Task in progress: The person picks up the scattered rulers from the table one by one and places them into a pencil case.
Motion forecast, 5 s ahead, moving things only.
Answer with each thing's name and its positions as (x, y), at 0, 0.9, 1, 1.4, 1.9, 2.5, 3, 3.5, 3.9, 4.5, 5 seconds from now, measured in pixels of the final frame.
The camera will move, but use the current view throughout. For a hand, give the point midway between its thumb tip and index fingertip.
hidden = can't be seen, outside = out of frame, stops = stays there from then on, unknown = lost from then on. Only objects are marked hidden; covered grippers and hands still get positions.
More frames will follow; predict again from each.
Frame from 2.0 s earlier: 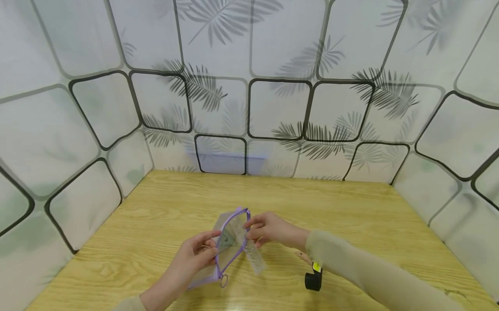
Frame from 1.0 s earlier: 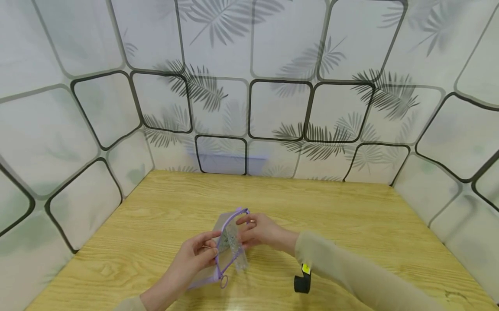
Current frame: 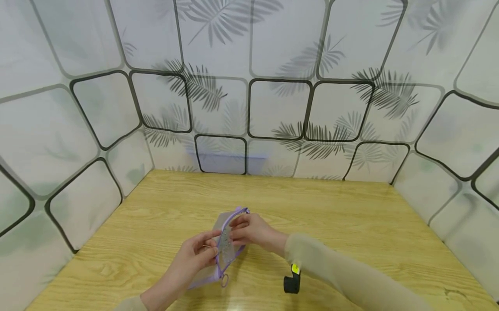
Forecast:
right hand: (230, 229) (236, 228) (236, 228) (237, 227) (242, 227) (258, 229) (275, 237) (290, 244) (298, 248) (307, 257) (310, 258)

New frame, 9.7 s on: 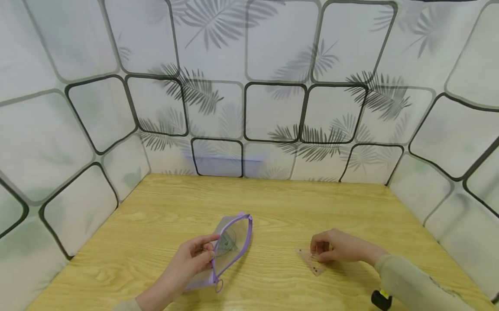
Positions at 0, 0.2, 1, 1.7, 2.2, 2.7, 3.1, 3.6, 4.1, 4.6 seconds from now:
translucent pink triangle ruler: (314, 260) (314, 260) (311, 259) (306, 254) (299, 246) (289, 241) (279, 234) (263, 232) (250, 238) (242, 237)
right hand: (314, 256) (314, 256) (312, 257) (310, 247) (303, 238) (292, 236) (283, 230) (267, 228) (256, 234) (249, 233)

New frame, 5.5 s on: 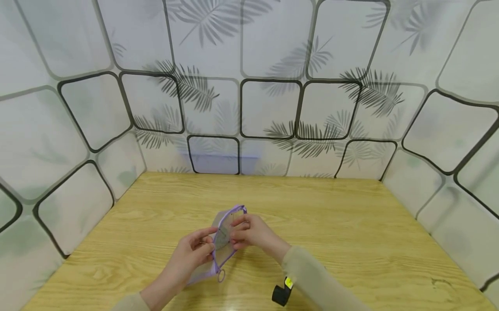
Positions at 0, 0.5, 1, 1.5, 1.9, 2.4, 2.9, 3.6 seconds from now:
left hand: (216, 236) (216, 235) (216, 236) (216, 236) (216, 236) (219, 239) (229, 243) (237, 243)
right hand: (231, 230) (230, 231) (232, 228) (237, 227) (240, 224) (249, 221) (261, 220) (277, 220)

